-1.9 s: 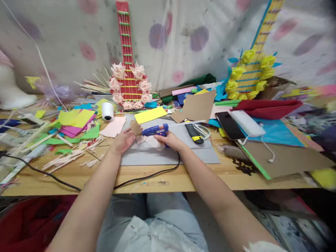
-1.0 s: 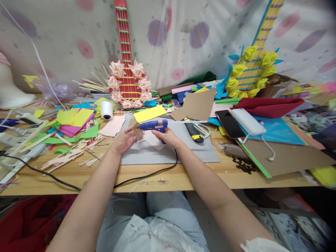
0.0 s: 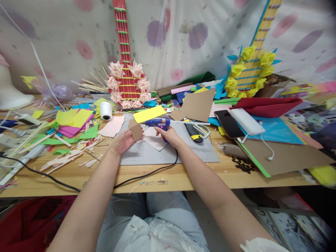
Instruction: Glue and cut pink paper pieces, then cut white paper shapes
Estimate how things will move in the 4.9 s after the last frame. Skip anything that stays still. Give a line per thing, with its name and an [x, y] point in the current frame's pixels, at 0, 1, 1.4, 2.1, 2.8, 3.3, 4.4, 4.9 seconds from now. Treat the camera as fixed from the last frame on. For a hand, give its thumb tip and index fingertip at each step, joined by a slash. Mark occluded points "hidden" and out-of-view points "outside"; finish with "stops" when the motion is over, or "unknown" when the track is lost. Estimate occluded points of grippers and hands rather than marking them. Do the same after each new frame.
blue hot glue gun: [161, 122] [160, 126] [160, 127] [157, 129] [161, 126] [157, 125] [177, 123] [178, 124]
small brown cardboard piece: [136, 132] [134, 129] [133, 129] [133, 127] [134, 130] [134, 130] [135, 119] [147, 127]
left hand: [133, 130]/[140, 126] [129, 128]/[136, 123] [129, 127]/[135, 122] [131, 128]/[135, 123] [131, 129]/[136, 124] [133, 131]/[138, 125] [138, 116]/[136, 114] [151, 136]/[148, 114]
right hand: [155, 127]/[158, 134] [154, 130]/[160, 137] [153, 132]/[160, 138] [151, 136]/[158, 140] [154, 131]/[158, 138] [151, 132]/[155, 137] [175, 133]/[182, 131] [159, 127]/[160, 122]

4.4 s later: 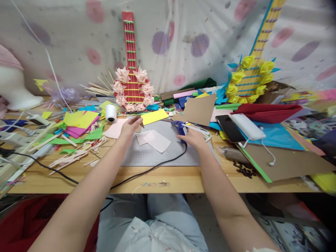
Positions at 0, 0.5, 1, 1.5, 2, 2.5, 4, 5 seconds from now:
small brown cardboard piece: [140, 122] [150, 129] [149, 133] [159, 128] [161, 126] [161, 126] [163, 124] [149, 136]
pale pink paper rectangle: [158, 141] [158, 141] [158, 141] [158, 141] [158, 141] [159, 143] [158, 134] [158, 135]
left hand: [143, 119]/[141, 117] [154, 139]/[152, 117] [150, 141]/[154, 117] [145, 129]/[143, 128] [152, 137]/[149, 130] [154, 138]/[151, 135] [153, 130]/[151, 135] [144, 124]/[150, 132]
right hand: [177, 136]/[184, 134] [162, 130]/[163, 125] [152, 139]/[148, 127] [156, 135]/[165, 127] [158, 133]/[167, 127] [158, 133]/[167, 126] [160, 132]/[170, 124] [155, 146]/[151, 132]

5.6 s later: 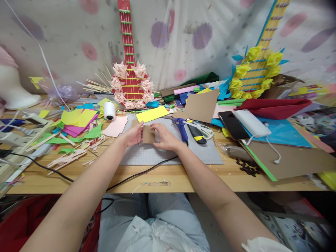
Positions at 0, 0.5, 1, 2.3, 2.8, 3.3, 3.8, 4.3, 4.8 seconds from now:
small brown cardboard piece: [149, 134] [148, 134] [148, 137] [142, 131] [144, 130] [145, 130] [147, 125] stops
pale pink paper rectangle: [157, 134] [157, 135] [156, 136] [155, 131] [158, 133] [157, 133] [156, 130] [152, 125] [152, 126]
left hand: [144, 122]/[152, 129] [144, 121]/[153, 128] [150, 128]/[152, 128] [145, 130]/[146, 125] [148, 131]/[148, 122] [148, 132]/[146, 117] [149, 129]/[145, 117] [145, 127]/[146, 123] [149, 128]/[147, 126]
right hand: [155, 145]/[150, 131] [155, 144]/[150, 132] [155, 143]/[149, 132] [154, 130]/[155, 126] [157, 127]/[157, 125] [158, 125]/[157, 124] [158, 124]/[157, 120] [149, 136]/[153, 124] [148, 136]/[153, 123]

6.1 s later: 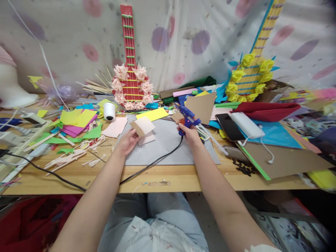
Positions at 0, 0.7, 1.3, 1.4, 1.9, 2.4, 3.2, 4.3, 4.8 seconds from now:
blue hot glue gun: [188, 115] [163, 131] [162, 131] [163, 131] [163, 130] [162, 126] [160, 125] [161, 128] [163, 131]
small brown cardboard piece: [138, 129] [137, 129] [137, 129] [137, 129] [139, 130] [142, 132] [144, 134] [141, 131] [138, 129]
pale pink paper rectangle: [145, 125] [145, 124] [145, 123] [145, 123] [146, 124] [149, 129] [151, 133] [148, 125] [147, 125]
left hand: [137, 130]/[138, 126] [136, 130]/[137, 125] [136, 130]/[137, 125] [136, 130]/[137, 126] [138, 131]/[139, 126] [141, 134]/[142, 127] [143, 135]/[145, 130] [140, 131]/[141, 128] [137, 130]/[141, 126]
right hand: [179, 124]/[178, 122] [159, 140]/[161, 139] [159, 139]/[161, 139] [159, 139]/[161, 139] [159, 137]/[161, 137] [158, 133]/[159, 133] [155, 133]/[157, 134] [157, 137]/[158, 137] [160, 140]/[162, 140]

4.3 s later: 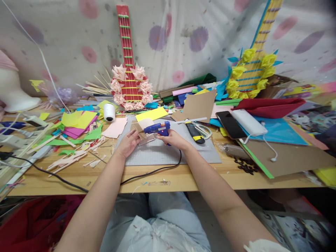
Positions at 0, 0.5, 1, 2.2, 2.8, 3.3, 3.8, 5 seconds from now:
blue hot glue gun: [160, 128] [162, 131] [161, 124] [171, 119] [177, 126] [183, 123] [174, 126] [182, 122]
small brown cardboard piece: [140, 132] [137, 129] [141, 133] [141, 133] [129, 128] [129, 128] [135, 129] [137, 130]
pale pink paper rectangle: [146, 125] [146, 125] [150, 132] [151, 129] [137, 121] [138, 122] [144, 126] [146, 126]
left hand: [139, 132]/[141, 128] [136, 130]/[140, 126] [140, 133]/[143, 130] [140, 133]/[143, 129] [125, 127]/[127, 124] [126, 128]/[128, 123] [134, 130]/[136, 126] [135, 130]/[137, 126]
right hand: [156, 137]/[158, 137] [159, 140]/[161, 139] [157, 132]/[158, 132] [165, 125]/[166, 126] [173, 130]/[177, 129] [176, 126]/[177, 128] [171, 131]/[170, 133] [175, 124]/[178, 125]

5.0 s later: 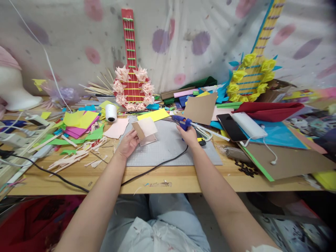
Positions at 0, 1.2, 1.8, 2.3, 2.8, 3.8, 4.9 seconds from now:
pale pink paper rectangle: [148, 127] [147, 127] [142, 127] [142, 128] [143, 130] [142, 134] [147, 130]
left hand: [137, 131]/[139, 127] [135, 131]/[139, 127] [139, 132]/[139, 127] [140, 132]/[137, 126] [143, 132]/[137, 127] [139, 129]/[139, 130] [150, 140]/[158, 138]
right hand: [177, 126]/[179, 126] [149, 123]/[146, 126] [143, 127]/[139, 125] [139, 132]/[135, 126] [140, 138]/[136, 127] [145, 135]/[147, 134] [152, 127]/[149, 126]

